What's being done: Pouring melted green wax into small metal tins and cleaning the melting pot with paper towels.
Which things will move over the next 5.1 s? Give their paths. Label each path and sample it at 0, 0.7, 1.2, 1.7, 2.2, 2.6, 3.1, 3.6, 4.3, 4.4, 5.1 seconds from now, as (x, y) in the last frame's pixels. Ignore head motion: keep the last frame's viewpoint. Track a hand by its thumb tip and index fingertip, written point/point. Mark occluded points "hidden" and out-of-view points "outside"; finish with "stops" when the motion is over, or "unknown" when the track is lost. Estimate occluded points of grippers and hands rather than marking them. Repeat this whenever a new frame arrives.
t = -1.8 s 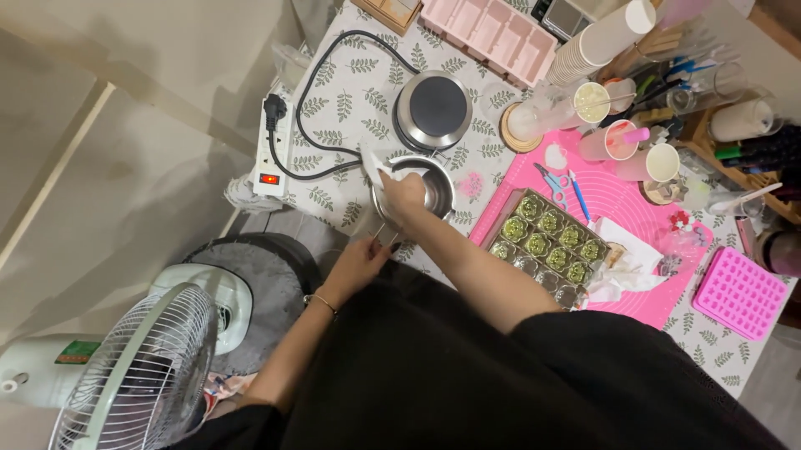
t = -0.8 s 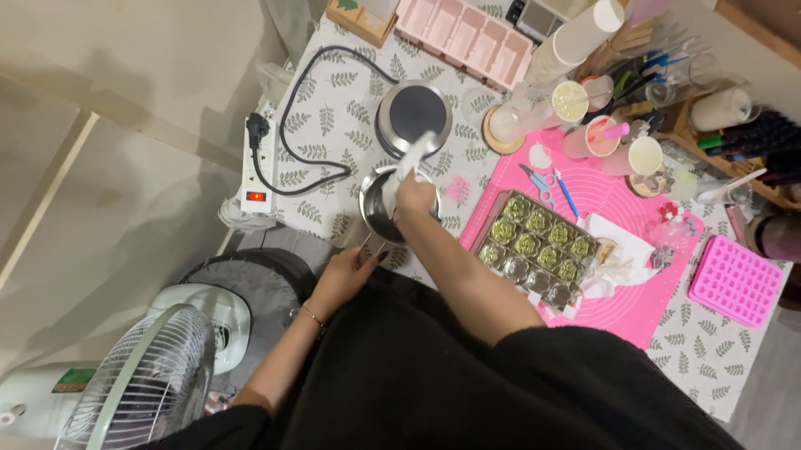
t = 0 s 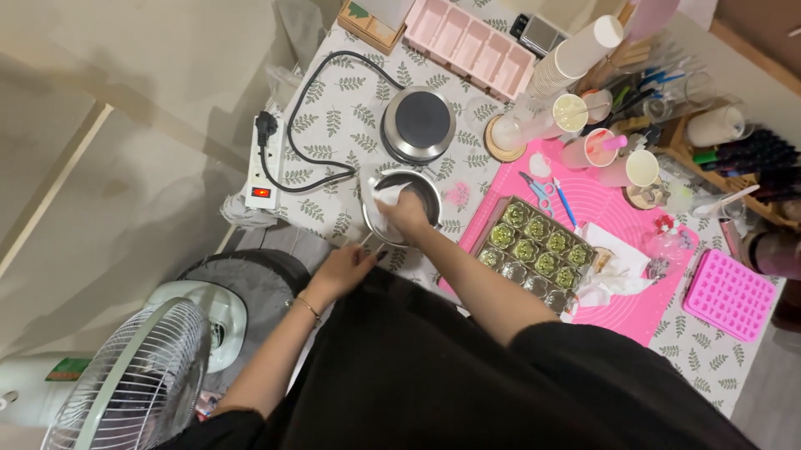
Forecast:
white paper towel: (383, 196) (398, 208) (393, 217) (398, 210) (390, 213) (388, 213) (397, 210) (402, 201) (423, 241) (451, 244) (437, 251)
left hand: (375, 254)/(359, 264) (376, 258)/(359, 267) (375, 257)/(355, 268) (374, 255)/(355, 265) (378, 253)/(357, 264) (377, 254)/(355, 264) (379, 250)/(357, 261) (377, 250)/(359, 258) (385, 258)/(370, 270) (386, 258)/(369, 272) (388, 268)/(377, 281)
right hand: (376, 202)/(388, 211) (407, 214)/(405, 212) (405, 226)/(406, 225) (398, 220)/(397, 219) (399, 211)/(398, 208) (402, 210)/(400, 207) (410, 210)/(408, 208) (400, 218)/(401, 218) (427, 261)/(425, 249) (445, 267)/(443, 257) (440, 243)/(436, 247)

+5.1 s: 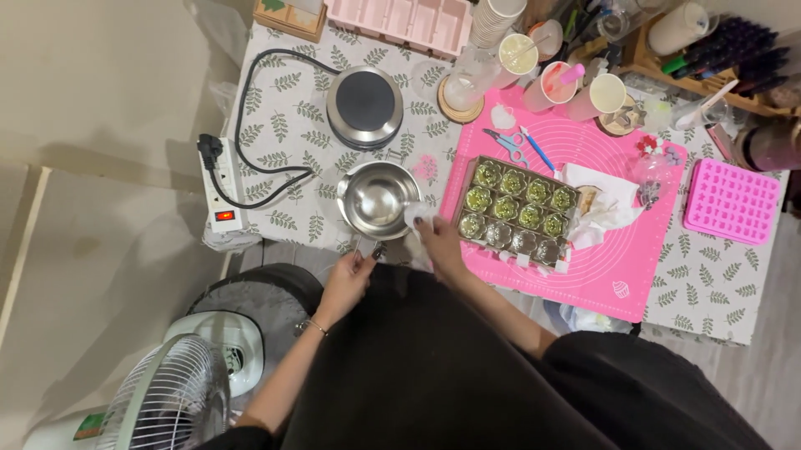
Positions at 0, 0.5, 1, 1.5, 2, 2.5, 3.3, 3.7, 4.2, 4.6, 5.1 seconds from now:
stainless steel melting pot: (379, 200) (379, 196) (386, 161) (390, 134) (387, 151) (329, 118) (255, 136) (256, 165) (219, 156) (241, 144) (255, 147)
white paper towel: (417, 226) (415, 219) (435, 176) (471, 150) (454, 154) (438, 180) (416, 207) (400, 183) (412, 187) stops
left hand: (371, 256)/(364, 270) (371, 254)/(359, 269) (366, 233)/(360, 252) (369, 222)/(376, 238) (346, 219)/(364, 266) (299, 208)/(346, 251) (258, 222)/(312, 246) (243, 247)/(305, 267) (209, 246)/(272, 267) (221, 229)/(273, 260) (233, 228)/(281, 264)
right hand: (417, 218)/(415, 223) (418, 214)/(415, 218) (436, 179)/(436, 179) (478, 154)/(467, 144) (457, 154)/(456, 139) (443, 189)/(434, 176) (407, 207)/(409, 204) (412, 181)/(425, 188) (366, 176)/(384, 150) stops

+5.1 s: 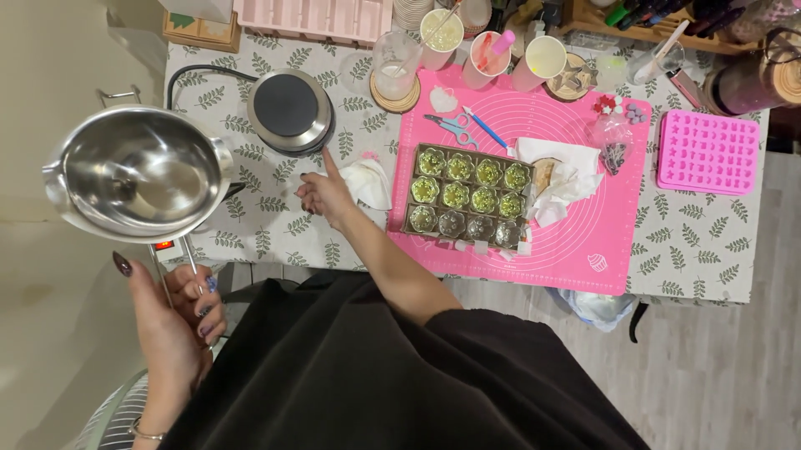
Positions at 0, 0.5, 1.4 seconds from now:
stainless steel melting pot: (140, 172) (156, 175) (151, 194)
clear plastic cup: (396, 66) (396, 66) (334, 62)
left hand: (129, 261)/(197, 289) (145, 259)/(213, 280) (166, 273)/(226, 283)
right hand: (306, 177)/(326, 149) (334, 152)/(346, 136) (316, 91)/(344, 38)

